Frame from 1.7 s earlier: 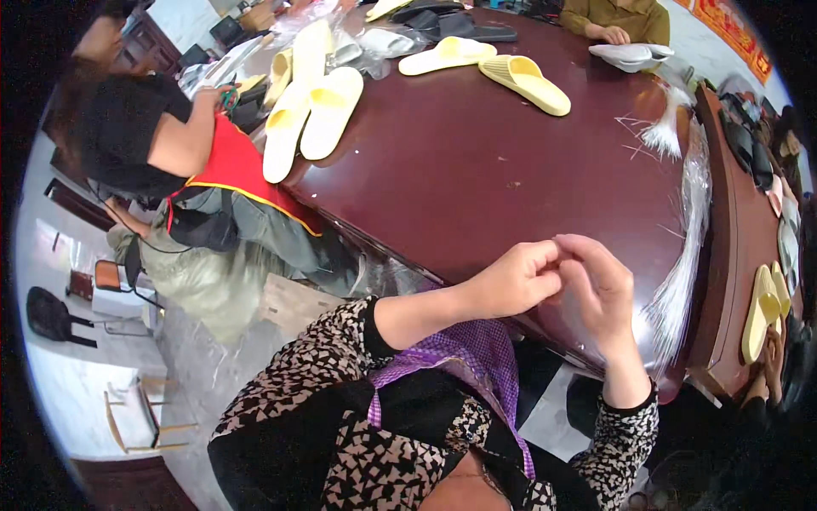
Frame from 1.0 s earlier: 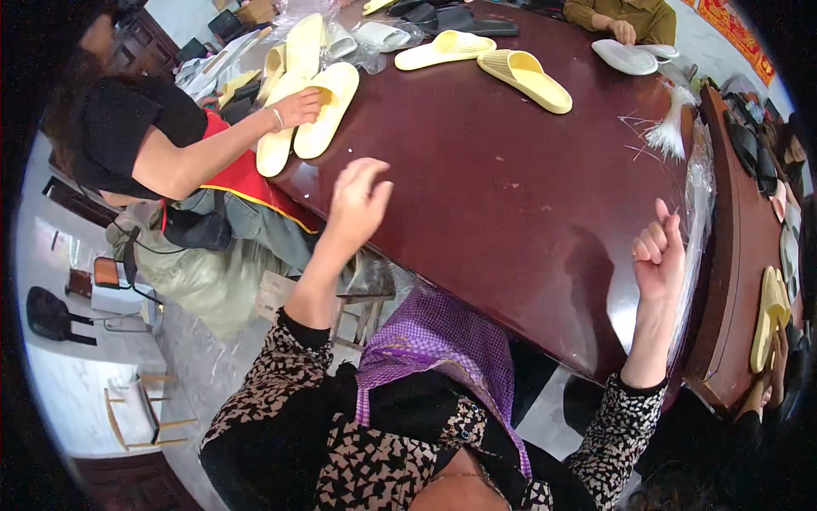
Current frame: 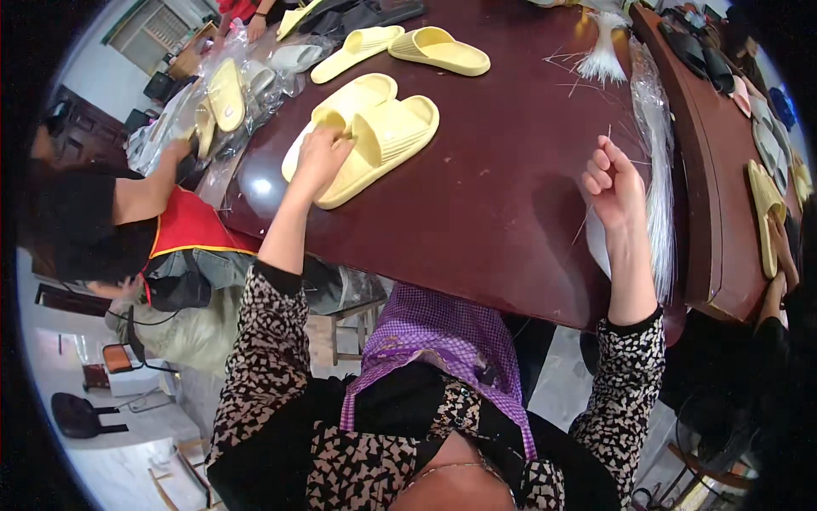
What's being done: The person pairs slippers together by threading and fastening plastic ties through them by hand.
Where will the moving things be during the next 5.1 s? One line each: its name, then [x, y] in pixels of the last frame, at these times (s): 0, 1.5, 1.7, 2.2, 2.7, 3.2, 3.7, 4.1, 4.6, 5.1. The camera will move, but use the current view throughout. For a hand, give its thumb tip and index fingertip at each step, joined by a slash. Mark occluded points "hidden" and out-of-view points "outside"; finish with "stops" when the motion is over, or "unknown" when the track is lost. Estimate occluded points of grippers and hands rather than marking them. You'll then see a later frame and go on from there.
yellow slipper: [342, 115] [474, 161] [474, 161] [474, 161] [474, 161] [474, 161] [474, 161] [474, 161] [475, 152] [476, 165]
yellow slipper: [380, 147] [541, 194] [541, 194] [541, 194] [539, 184] [538, 185] [538, 185] [539, 181] [537, 184] [554, 265]
clear plastic tie: [609, 138] [610, 134] [492, 257] [530, 187] [526, 191] [525, 201] [532, 197] [541, 200] [529, 178] [572, 143]
left hand: [349, 143]/[339, 132] [463, 241]/[471, 230] [469, 259]/[478, 249] [479, 216]/[478, 213] [494, 242]/[492, 242] [498, 235]/[497, 234] [514, 215]/[513, 211] [529, 224]/[531, 220] [506, 185]/[508, 180] [503, 177]/[509, 170]
right hand: [609, 140]/[602, 138] [599, 136]/[588, 132] [577, 156]/[568, 157] [551, 181]/[556, 177] [546, 199]/[541, 188] [546, 207]/[541, 196] [552, 208]/[547, 193] [555, 209]/[549, 198] [552, 205]/[548, 190] [597, 143]/[601, 144]

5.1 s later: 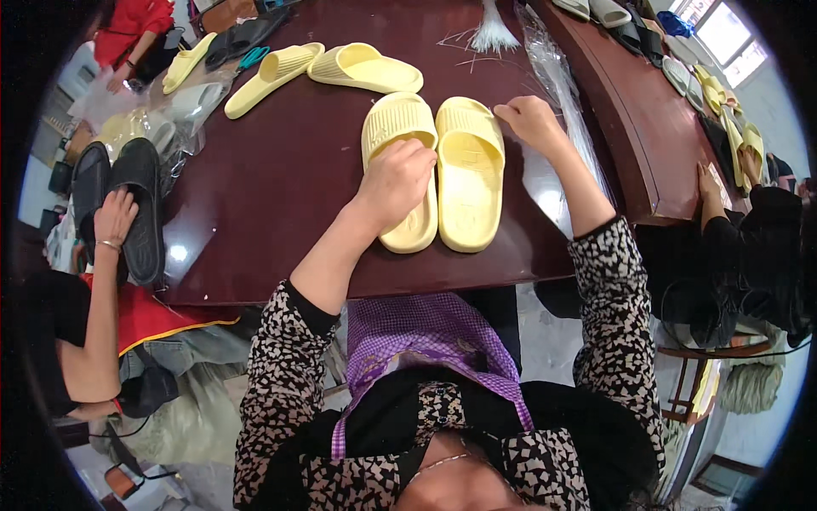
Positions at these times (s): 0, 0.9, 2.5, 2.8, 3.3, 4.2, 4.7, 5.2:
yellow slipper: [400, 160] [400, 192] [429, 226] [433, 229] [433, 230] [416, 220] [413, 212] [540, 138]
yellow slipper: [470, 172] [470, 172] [470, 172] [470, 172] [470, 172] [470, 172] [485, 185] [591, 130]
black slipper: [138, 208] [138, 208] [138, 208] [138, 208] [138, 208] [138, 208] [309, 156] [355, 159]
black slipper: [89, 192] [89, 192] [89, 192] [89, 192] [89, 192] [89, 192] [275, 111] [309, 166]
clear plastic tie: [483, 115] [375, 105] [419, 115] [419, 122] [418, 126] [417, 115] [417, 131] hidden
left hand: [428, 164]/[431, 157] [445, 194]/[437, 186] [406, 119]/[413, 117] [405, 121]/[412, 124] [407, 126]/[410, 129] [356, 99]/[359, 92] [285, 131]/[273, 116] [336, 130]/[320, 133]
right hand: [504, 109]/[507, 110] [394, 101]/[398, 106] [432, 118]/[424, 113] [433, 120]/[427, 118] [430, 124]/[425, 120] [468, 99]/[460, 92] [456, 208]/[447, 197] [571, 126]/[567, 120]

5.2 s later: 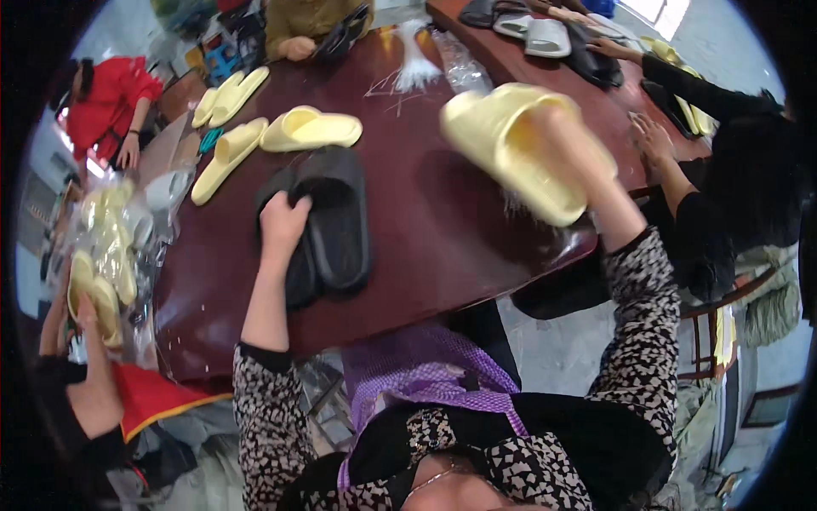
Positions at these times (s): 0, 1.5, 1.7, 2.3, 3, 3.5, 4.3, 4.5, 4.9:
yellow slipper: [511, 156] [589, 85] stops
yellow slipper: [559, 134] [635, 100] stops
black slipper: [337, 217] [591, 82] hidden hidden hidden hidden hidden hidden hidden
black slipper: [291, 236] [565, 58] hidden hidden hidden hidden hidden hidden hidden
clear plastic tie: hidden hidden hidden hidden hidden [520, 198] [506, 174] [500, 172] [496, 175]
left hand: [311, 193]/[296, 198] [324, 199]/[326, 187] [322, 195]/[324, 184] [368, 203]/[372, 193] [397, 187]/[401, 178] [505, 196]/[514, 185] [490, 193]/[489, 188] [487, 189]/[487, 183] [477, 185]/[481, 179]
right hand: [539, 133]/[534, 129] [607, 30]/[601, 23] [598, 75]/[604, 67] [552, 141]/[554, 131] [545, 195]/[543, 185] [527, 216]/[528, 207] [505, 163]/[503, 131] [504, 159]/[502, 129] [505, 151]/[504, 127]

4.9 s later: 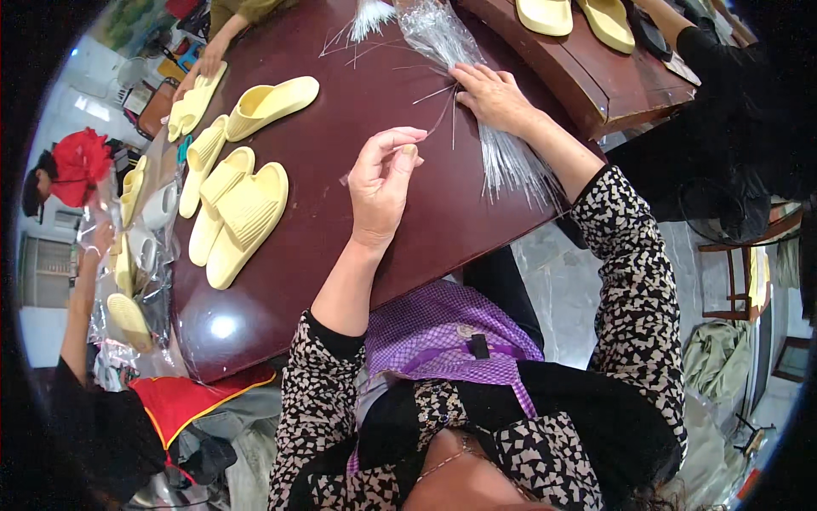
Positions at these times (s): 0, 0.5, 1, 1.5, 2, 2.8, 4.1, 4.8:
yellow slipper: [248, 224] [248, 224] [248, 224] [248, 224] [248, 224] [366, 196] outside outside
yellow slipper: [220, 202] [220, 202] [220, 202] [220, 202] [220, 202] [298, 170] outside outside
clear plastic tie: [431, 130] [372, 133] [360, 221] [296, 343] [313, 233] hidden hidden [285, 159]
left hand: [413, 147]/[415, 140] [344, 145]/[349, 137] [301, 250]/[309, 240] [223, 336]/[231, 332] [252, 217]/[261, 213] [334, 167]/[335, 169] [286, 214]/[284, 201] [313, 171]/[321, 165]
right hand: [459, 95]/[453, 69] [462, 94]/[455, 67] [464, 86]/[459, 65] [492, 75]/[470, 43] [339, 243]/[331, 251] [388, 127]/[383, 112] outside [328, 147]/[328, 170]

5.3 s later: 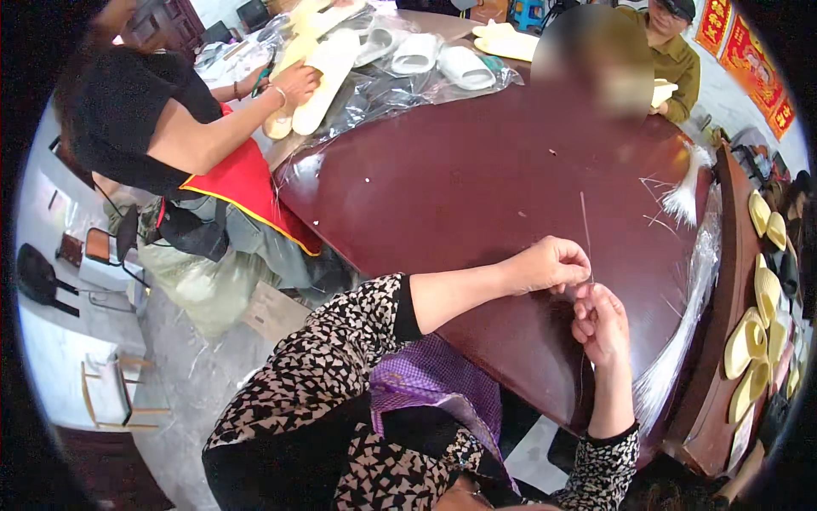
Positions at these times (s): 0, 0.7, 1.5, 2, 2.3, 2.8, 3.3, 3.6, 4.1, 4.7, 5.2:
yellow slipper: hidden hidden [329, 107] [329, 107] [329, 107] [329, 107] [329, 107] [329, 107] [329, 107] [329, 107] [481, 214]
clear plastic tie: [591, 271] [608, 280] [580, 273] [570, 287] [572, 284] [572, 275] [611, 279] [629, 283] [618, 283] stops
left hand: [587, 273]/[587, 275] [580, 262]/[577, 266] [576, 262]/[575, 265] [572, 266]/[574, 268] [576, 271]/[576, 274] [577, 287]/[577, 295] [571, 302]/[570, 308] [553, 296]/[551, 301] [492, 299]/[496, 290] [488, 276]/[497, 262] [425, 206]/[420, 190]
right hand: [597, 284]/[582, 294] [611, 283]/[595, 287] [587, 288]/[573, 294] [569, 294]/[555, 305] [571, 292]/[556, 305] [598, 283]/[585, 283] [611, 282]/[607, 277] [623, 286]/[617, 286] stops

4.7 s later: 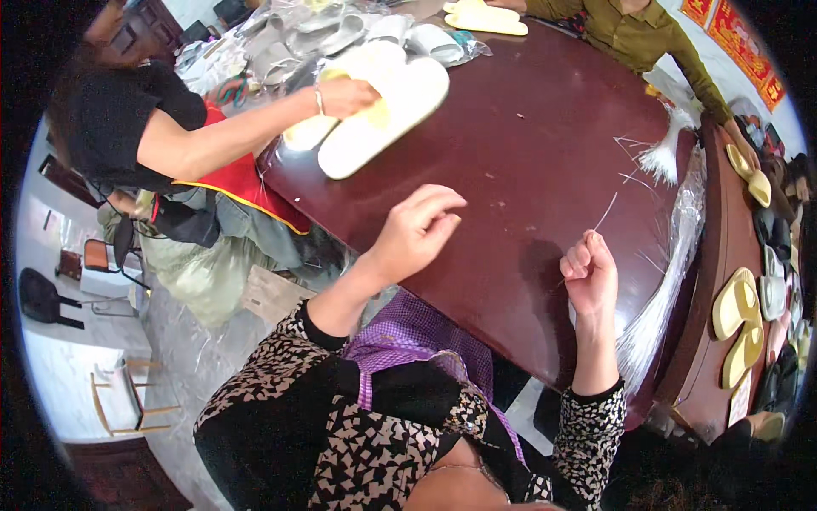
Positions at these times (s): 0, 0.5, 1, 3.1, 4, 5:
yellow slipper: [386, 118] [462, 176] [501, 208] [543, 259] stops
yellow slipper: [342, 87] [342, 87] [498, 156] [502, 219] [482, 205] [466, 196]
clear plastic tie: [595, 230] [597, 226] [593, 226] [567, 261] [601, 160] [561, 132]
left hand: [455, 224]/[462, 209] [397, 168]/[392, 154] [492, 172]/[485, 166] [498, 246]/[494, 242] [522, 214]/[524, 210] [525, 210]/[533, 203]
right hand: [596, 234]/[588, 235] [596, 230]/[589, 230] [594, 227]/[588, 227] [578, 263]/[585, 267] [597, 170]/[598, 173] [557, 137]/[557, 140]

